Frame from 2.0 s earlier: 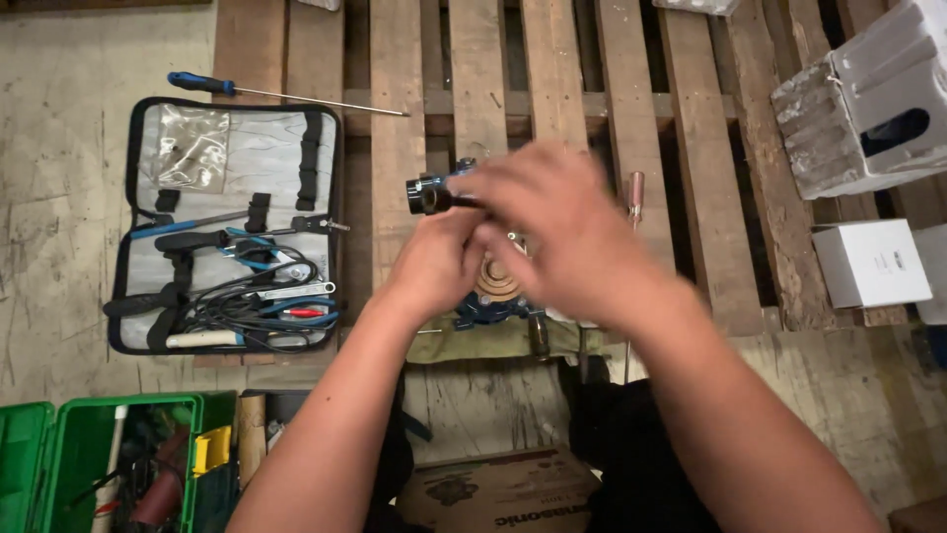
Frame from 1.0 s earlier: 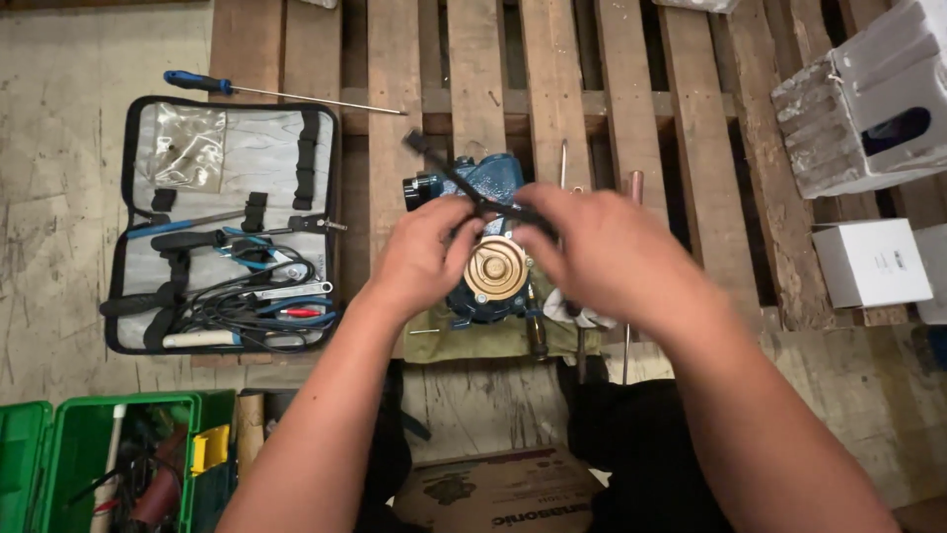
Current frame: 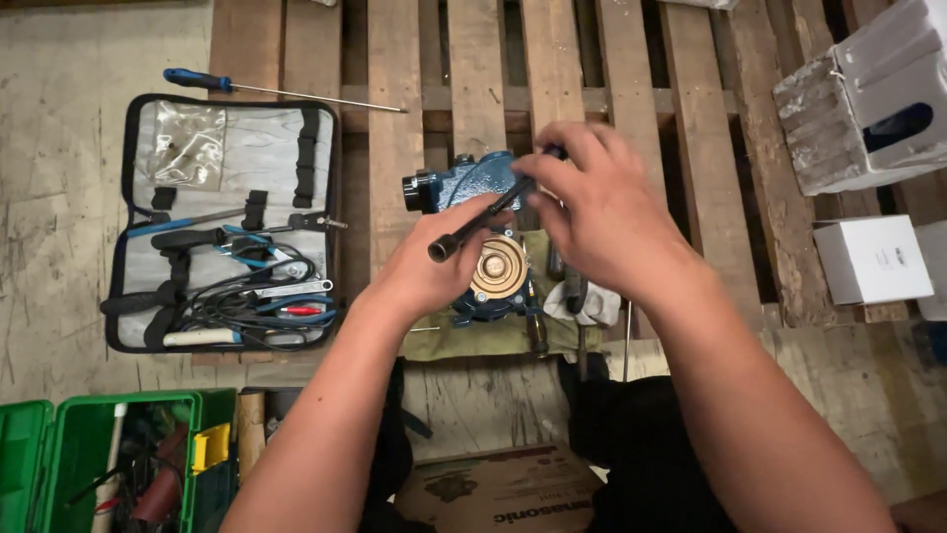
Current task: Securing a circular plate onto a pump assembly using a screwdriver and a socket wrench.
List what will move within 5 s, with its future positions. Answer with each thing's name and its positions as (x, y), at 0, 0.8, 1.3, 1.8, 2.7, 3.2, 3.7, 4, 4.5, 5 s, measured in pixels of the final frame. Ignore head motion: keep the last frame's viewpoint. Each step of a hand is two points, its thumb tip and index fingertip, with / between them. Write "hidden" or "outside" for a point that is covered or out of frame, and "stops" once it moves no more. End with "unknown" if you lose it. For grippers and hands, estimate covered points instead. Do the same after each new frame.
black Y-shaped socket wrench: (496, 210) (493, 208) (488, 208) (489, 215) (490, 209) (502, 204) (499, 261) (512, 277) (504, 297) (501, 280)
left hand: (480, 231)/(507, 199) (484, 231)/(493, 218) (473, 235)/(476, 237) (492, 232)/(479, 236) (486, 231)/(484, 211) (488, 230)/(497, 214) (491, 288)/(492, 277) (491, 293)/(494, 276) (482, 310)/(495, 287) (498, 298)/(494, 286)
right hand: (533, 199)/(520, 168) (527, 280)/(511, 223) (511, 199)/(482, 137) (517, 208)/(528, 202) (521, 233)/(525, 228) (525, 244)/(537, 234) (531, 270)/(518, 248) (531, 289)/(521, 269) (533, 289)/(521, 288) (509, 320)/(511, 272)

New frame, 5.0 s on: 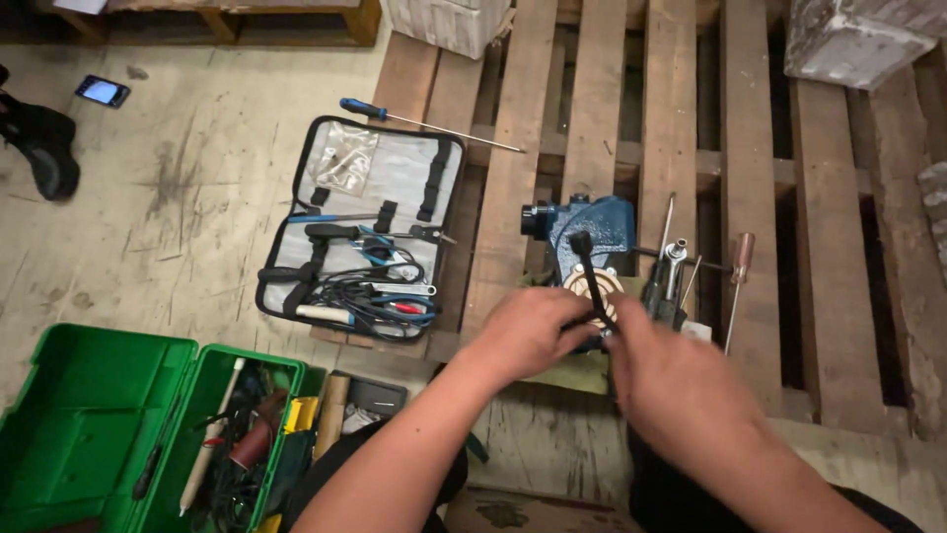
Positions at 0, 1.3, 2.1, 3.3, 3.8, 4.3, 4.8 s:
black Y-shaped socket wrench: (602, 311) (590, 309) (592, 312) (600, 310) (569, 313) (587, 300) (684, 293)
left hand: (594, 329)/(591, 318) (594, 329)/(595, 325) (593, 324)/(614, 315) (595, 324)/(604, 314) (583, 363)/(576, 274) (580, 337)/(574, 258) (582, 340)/(582, 262)
right hand: (609, 346)/(615, 304) (620, 331)/(612, 299) (634, 341)/(627, 329) (625, 290)/(651, 311) (589, 320)/(590, 319) (591, 318)/(608, 319) (695, 301)/(685, 292)

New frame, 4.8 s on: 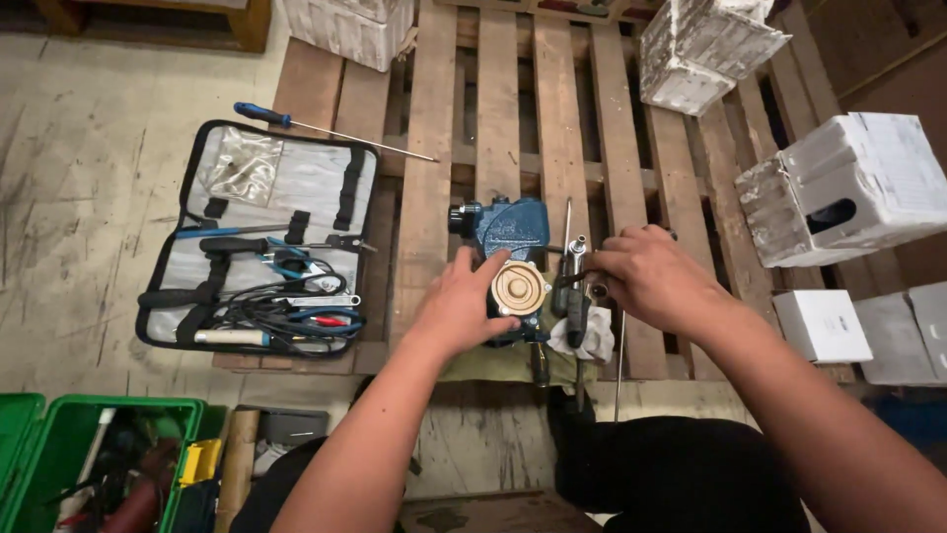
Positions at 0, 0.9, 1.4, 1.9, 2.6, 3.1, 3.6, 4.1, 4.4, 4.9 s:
black Y-shaped socket wrench: (595, 274) (575, 247) (542, 248) (528, 241) (573, 266) (547, 297) (536, 288) (515, 288) (516, 294) (523, 279)
right hand: (604, 279)/(596, 273) (559, 283)/(566, 268) (541, 252)/(536, 245) (515, 253)/(514, 244) (541, 278)/(563, 269) (554, 308)/(531, 306) (522, 317)/(521, 318) (513, 305)/(511, 275) (517, 322)/(518, 286) (514, 299)/(521, 290)

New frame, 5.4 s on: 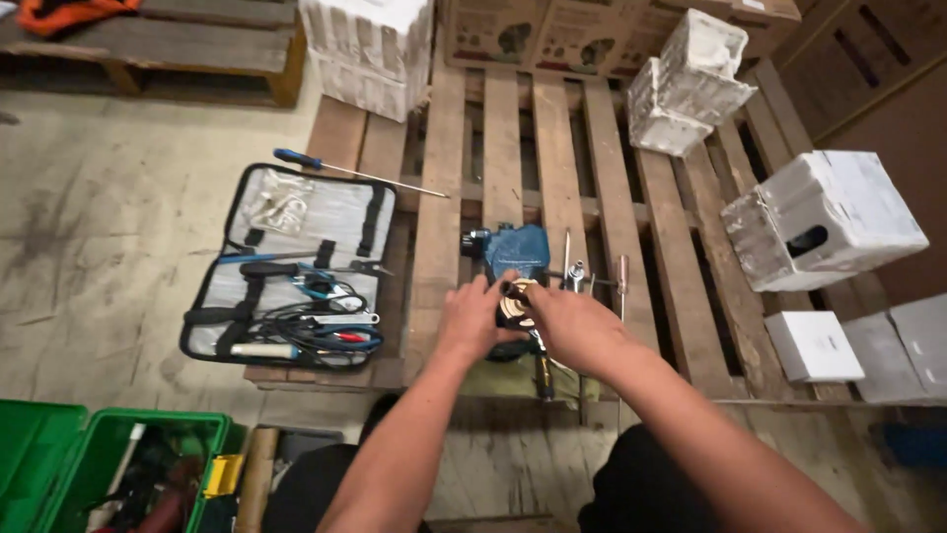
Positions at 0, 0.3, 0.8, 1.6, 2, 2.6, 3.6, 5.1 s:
black Y-shaped socket wrench: (533, 302) (528, 283) (587, 275) (574, 275) (565, 271) (569, 274) (569, 293) (549, 261)
left hand: (523, 340)/(512, 273) (529, 336)/(515, 275) (537, 342)/(516, 274) (547, 325)/(529, 279) (547, 325)/(528, 280) (565, 298)/(565, 291) (569, 306)/(560, 302) (505, 316)/(507, 273)
right hand: (539, 316)/(540, 311) (518, 304)/(525, 321) (584, 282)/(587, 281) (572, 295)/(565, 302) (556, 284)/(571, 277) (587, 256)/(569, 216) (578, 308)/(583, 294) (541, 280)/(541, 273)

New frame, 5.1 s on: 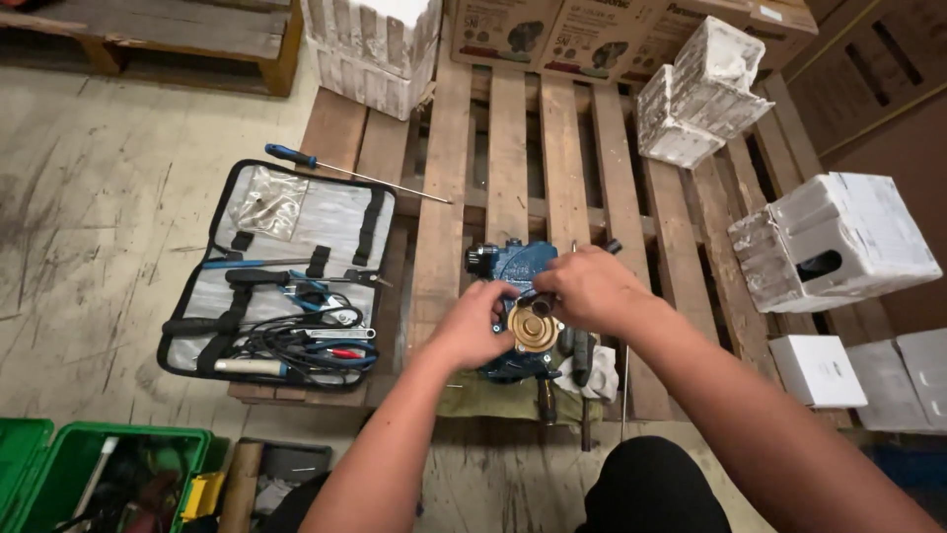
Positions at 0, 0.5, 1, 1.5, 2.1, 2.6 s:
black Y-shaped socket wrench: (562, 284) (552, 272) (539, 275) (568, 291) (563, 323) (558, 320)
left hand: (514, 342)/(517, 294) (514, 349)/(514, 292) (515, 347)/(511, 293) (516, 384)/(523, 292) (537, 374)/(522, 283) (540, 373)/(519, 292)
right hand: (552, 304)/(553, 297) (535, 286)/(551, 293) (506, 276)/(532, 280) (539, 307)/(557, 300) (537, 342)/(550, 344) (540, 354)/(552, 354)

